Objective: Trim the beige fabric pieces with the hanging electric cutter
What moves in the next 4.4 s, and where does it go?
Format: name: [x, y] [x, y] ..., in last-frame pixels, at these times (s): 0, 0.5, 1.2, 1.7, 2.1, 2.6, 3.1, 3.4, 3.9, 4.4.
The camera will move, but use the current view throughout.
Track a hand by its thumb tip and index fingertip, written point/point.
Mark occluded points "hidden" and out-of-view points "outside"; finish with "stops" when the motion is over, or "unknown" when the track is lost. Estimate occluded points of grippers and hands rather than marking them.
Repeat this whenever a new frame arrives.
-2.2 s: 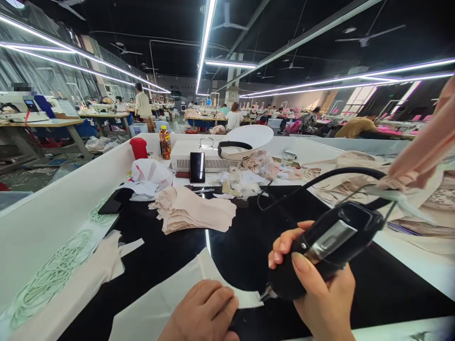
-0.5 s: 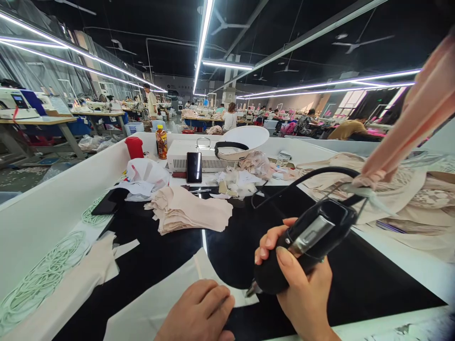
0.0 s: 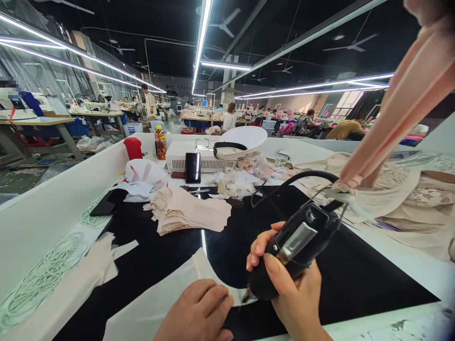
black electric cutter: [295, 249] [308, 249] [286, 217] [279, 214] [269, 216] [256, 217] [247, 222] [260, 216] [258, 218] [260, 226]
beige fabric piece: [173, 304] [174, 304] [210, 280] [212, 283] [208, 286] [205, 293] [205, 295] [206, 291] [207, 292] [202, 294]
left hand: [236, 331]/[233, 299] [236, 328]/[233, 299] [210, 293]/[214, 289] [219, 285]/[233, 263] [225, 309]/[226, 271] [220, 311]/[223, 272] [218, 307]/[233, 264] [218, 308]/[220, 280] [218, 312]/[214, 282] [215, 311]/[215, 281]
right hand: [266, 248]/[275, 232] [276, 246]/[284, 231] [264, 212]/[275, 209] [258, 215]/[267, 213] [247, 218]/[256, 214] [234, 221]/[242, 214] [226, 227]/[235, 217] [238, 217]/[246, 213] [237, 220]/[244, 214] [236, 228]/[244, 223]

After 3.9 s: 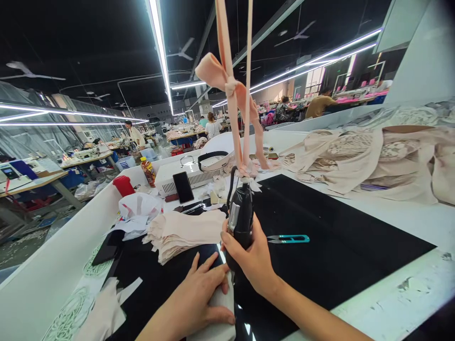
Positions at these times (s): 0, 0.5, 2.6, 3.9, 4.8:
black electric cutter: [240, 224] [241, 231] [243, 237] [241, 226] [223, 222]
left hand: [236, 332]/[225, 300] [233, 332]/[227, 298] [212, 337]/[217, 329] [212, 298]/[220, 295] [210, 299]/[219, 293]
right hand: [221, 232]/[229, 223] [220, 240]/[228, 232] [221, 240]/[232, 231] [219, 230]/[230, 215] [204, 229]/[215, 218]

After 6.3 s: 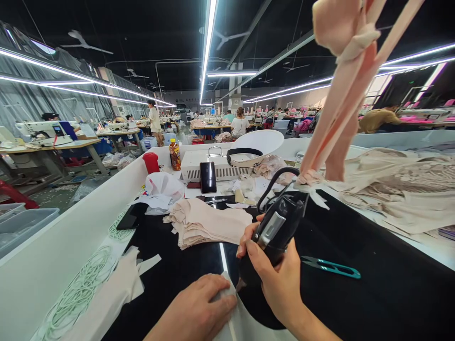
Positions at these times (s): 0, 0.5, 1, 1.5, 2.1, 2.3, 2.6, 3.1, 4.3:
black electric cutter: [274, 235] [282, 239] [278, 240] [290, 240] [279, 246] [280, 247] [299, 244] [328, 264] [309, 262]
beige fabric piece: [237, 324] [237, 326] [237, 327] [240, 328] [220, 313] [220, 313] [223, 314] [207, 317] [200, 319]
left hand: [229, 309]/[237, 303] [229, 310]/[238, 304] [230, 312]/[239, 304] [239, 323]/[244, 317] [242, 325]/[244, 317] [238, 323]/[245, 318] [240, 322]/[246, 318] [257, 330]/[259, 320] [244, 335]/[260, 325]
right hand: [245, 236]/[259, 225] [253, 239]/[268, 226] [247, 240]/[261, 227] [260, 240]/[276, 225] [250, 247]/[262, 238] [251, 246]/[261, 238] [266, 243]/[283, 231] [290, 263]/[304, 253] [274, 262]/[289, 249]

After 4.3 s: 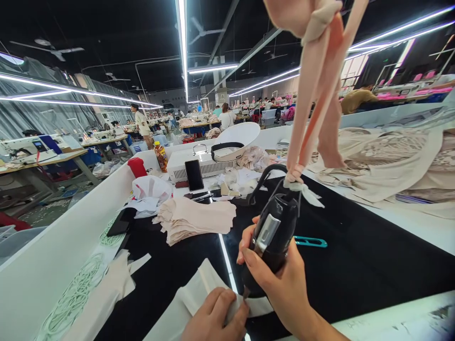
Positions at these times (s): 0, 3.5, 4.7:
black electric cutter: [271, 239] [287, 186] [287, 186]
beige fabric piece: [191, 305] [187, 269] [205, 216]
left hand: [231, 312]/[245, 302] [181, 241]/[181, 232] unknown
right hand: [239, 243]/[253, 230] [190, 262]/[186, 265] [225, 207]/[222, 202]

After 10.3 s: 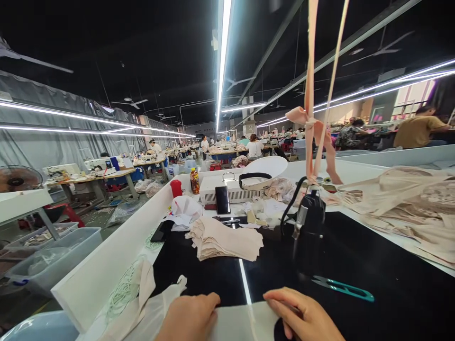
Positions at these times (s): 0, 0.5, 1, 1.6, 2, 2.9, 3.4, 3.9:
black electric cutter: [309, 224] [309, 224] [309, 224] [288, 222] [257, 231] [246, 231] [249, 234] [251, 236]
beige fabric piece: [238, 324] [226, 324] [224, 325] [221, 323] [222, 329] stops
left hand: [206, 314]/[216, 313] outside/[264, 336] outside/[263, 332] outside outside outside outside outside

